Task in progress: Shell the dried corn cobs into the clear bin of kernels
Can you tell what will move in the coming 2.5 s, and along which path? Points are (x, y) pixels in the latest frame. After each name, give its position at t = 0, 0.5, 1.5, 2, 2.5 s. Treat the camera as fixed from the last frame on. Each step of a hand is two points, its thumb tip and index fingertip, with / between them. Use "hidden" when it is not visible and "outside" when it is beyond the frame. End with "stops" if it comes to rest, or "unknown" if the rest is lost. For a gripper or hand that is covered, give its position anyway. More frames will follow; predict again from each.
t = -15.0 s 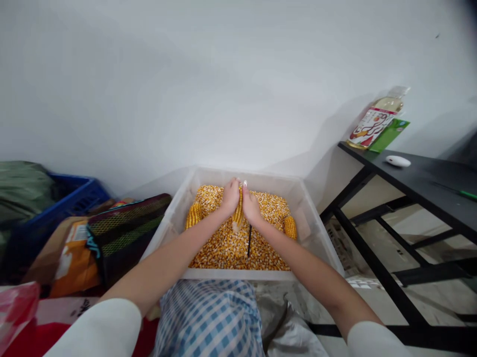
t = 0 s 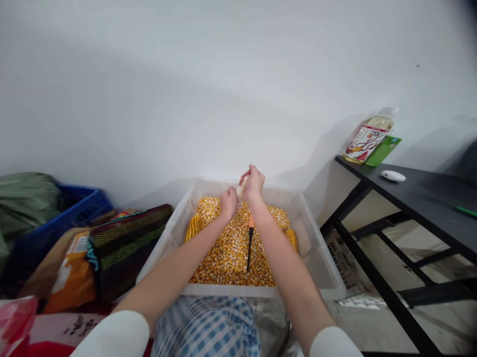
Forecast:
dried corn cob: (241, 188) (248, 196) (257, 194) (262, 195) (264, 196)
left hand: (232, 187)/(240, 197) (227, 186)/(238, 195) (245, 196)/(248, 195) (250, 197)/(253, 196) (253, 203)/(255, 197)
right hand: (252, 167)/(248, 175) (269, 173)/(265, 180) (279, 180)/(275, 185) (286, 182)/(281, 188) (286, 182)/(281, 187)

